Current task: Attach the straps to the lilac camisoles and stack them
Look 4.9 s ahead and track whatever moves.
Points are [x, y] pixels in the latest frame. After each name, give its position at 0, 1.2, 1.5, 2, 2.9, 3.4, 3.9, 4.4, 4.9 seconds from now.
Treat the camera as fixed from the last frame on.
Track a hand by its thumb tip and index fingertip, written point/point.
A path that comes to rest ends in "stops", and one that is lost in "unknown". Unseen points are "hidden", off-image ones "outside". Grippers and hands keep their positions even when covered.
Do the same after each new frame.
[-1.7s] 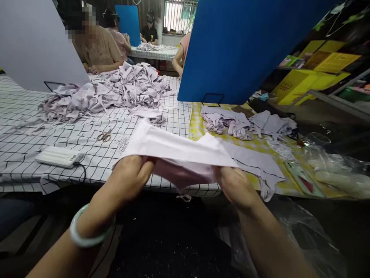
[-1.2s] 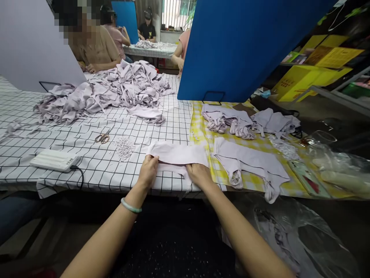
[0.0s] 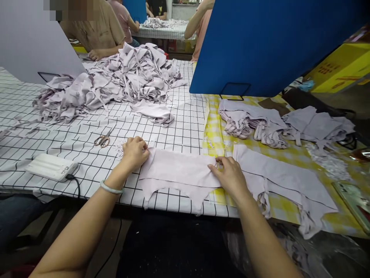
lilac camisole: [178, 175] [178, 174] [177, 174] [175, 172] [186, 171] [182, 172] [183, 174] [180, 173] [180, 174]
left hand: [147, 152]/[150, 151] [147, 151]/[148, 153] [145, 151]/[146, 152] [144, 150]/[144, 154] [169, 168]/[170, 151] [204, 200]/[215, 204] [212, 209]/[217, 210] [210, 209]/[215, 213] [216, 201]/[213, 200]
right hand: [211, 163]/[215, 161] [212, 160]/[214, 160] [218, 159]/[215, 161] [211, 162]/[212, 166] [210, 175]/[211, 165] [210, 226]/[205, 231] [272, 267]/[257, 255] [257, 177]/[251, 177] [214, 201]/[215, 205]

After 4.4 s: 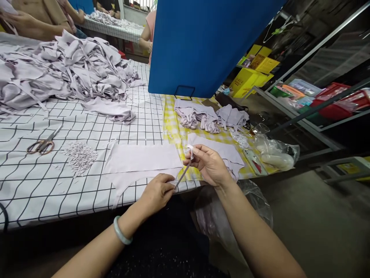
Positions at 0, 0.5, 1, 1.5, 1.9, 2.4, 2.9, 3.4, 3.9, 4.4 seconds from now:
lilac camisole: [143, 163] [142, 163] [144, 162] [140, 160] [141, 158] [141, 159] [141, 159] [141, 158] [148, 164] [145, 170]
left hand: [173, 189]/[177, 191] [172, 176]/[171, 177] [165, 183]/[168, 184] [156, 167]/[160, 168] [157, 165]/[158, 167] [157, 165]/[158, 167] [157, 165]/[158, 167] [156, 163]/[161, 163] [158, 164]/[163, 156] [105, 196]/[123, 187]
right hand: [193, 148]/[193, 151] [172, 178]/[174, 181] [170, 187]/[172, 191] [163, 168]/[165, 172] [164, 164]/[165, 167] [164, 163]/[164, 165] [165, 163]/[165, 165] [166, 168]/[167, 170] [181, 204]/[182, 196] [119, 202]/[109, 198]

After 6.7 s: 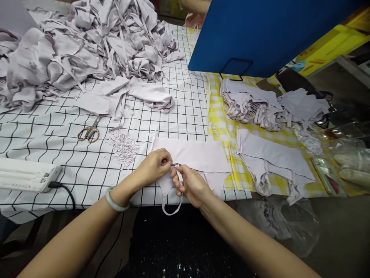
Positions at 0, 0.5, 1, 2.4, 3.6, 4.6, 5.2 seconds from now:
lilac camisole: [190, 160] [189, 159] [189, 158] [189, 158] [188, 160] [251, 199] [269, 154]
left hand: [168, 163]/[171, 166] [170, 164]/[171, 167] [169, 163]/[171, 165] [172, 163]/[172, 164] [166, 167]/[171, 164] [219, 184]/[212, 177] [262, 135]/[258, 130]
right hand: [177, 167]/[173, 174] [177, 164]/[174, 171] [177, 165]/[175, 173] [175, 165]/[174, 173] [182, 178]/[177, 184] outside outside/[348, 156]

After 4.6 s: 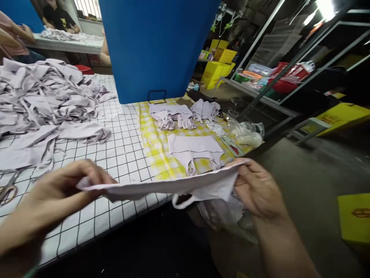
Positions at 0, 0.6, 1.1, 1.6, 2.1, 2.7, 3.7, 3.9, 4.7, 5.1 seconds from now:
lilac camisole: [168, 188] [200, 147] [193, 150] [200, 148] stops
lilac camisole: [84, 132] [84, 132] [84, 132] [84, 132] [84, 132] [83, 135] [126, 180] [128, 181] [135, 180] [132, 181]
left hand: [96, 187]/[95, 184] [178, 138]/[175, 136] [175, 136]/[175, 130] [193, 148]/[192, 140] [196, 153]/[194, 143] [103, 167]/[106, 161] [101, 174]/[101, 168] [121, 178]/[108, 162] [125, 199]/[131, 192] [119, 176]/[132, 166]
right hand: [236, 165]/[232, 160] [226, 130]/[225, 134] [215, 140]/[215, 136] [203, 171]/[202, 165] [198, 183]/[193, 181] [87, 131]/[92, 132] [136, 168]/[137, 161] [133, 170]/[134, 173] [136, 166]/[136, 166] [144, 212]/[141, 213]

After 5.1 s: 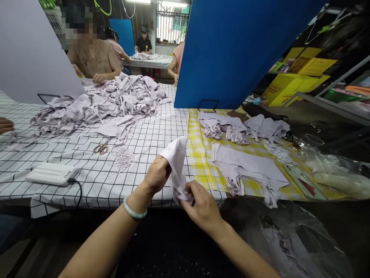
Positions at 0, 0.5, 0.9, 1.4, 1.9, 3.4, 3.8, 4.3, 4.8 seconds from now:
lilac camisole: [178, 166] [179, 160] [191, 206] [169, 156] [168, 149] [172, 161] [174, 161] [170, 161] [171, 163]
left hand: [177, 155]/[186, 152] [180, 161]/[183, 164] unknown
right hand: [185, 195]/[183, 193] [209, 173]/[205, 171] [274, 206]/[284, 229] [195, 152]/[194, 154] [206, 150]/[203, 149] [196, 147]/[199, 146] [201, 150]/[200, 148] [193, 201]/[194, 201] [236, 190]/[227, 188]

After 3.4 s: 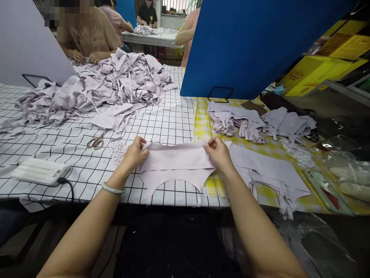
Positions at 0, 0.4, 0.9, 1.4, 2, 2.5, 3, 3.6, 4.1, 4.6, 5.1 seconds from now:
lilac camisole: [176, 163] [178, 164] [173, 165] [174, 167] [171, 165] [172, 163] [173, 167] [167, 171] [172, 165] [173, 165] [171, 163]
left hand: [145, 152]/[146, 145] [148, 160]/[150, 150] [191, 188]/[203, 186] [207, 196]/[206, 199] [204, 194]/[205, 197] [205, 192]/[209, 193] [212, 187]/[206, 189] [234, 179]/[226, 178] [209, 194]/[210, 199] [208, 182]/[207, 183] [196, 179]/[198, 179]
right hand: [203, 147]/[207, 146] [209, 151]/[208, 148] [198, 212]/[198, 210] [253, 208]/[241, 203] [218, 179]/[215, 184] [233, 165]/[228, 168] [215, 195]/[201, 201] [218, 189]/[210, 184] [240, 131]/[232, 141] [209, 183]/[206, 194] [204, 180]/[207, 190]

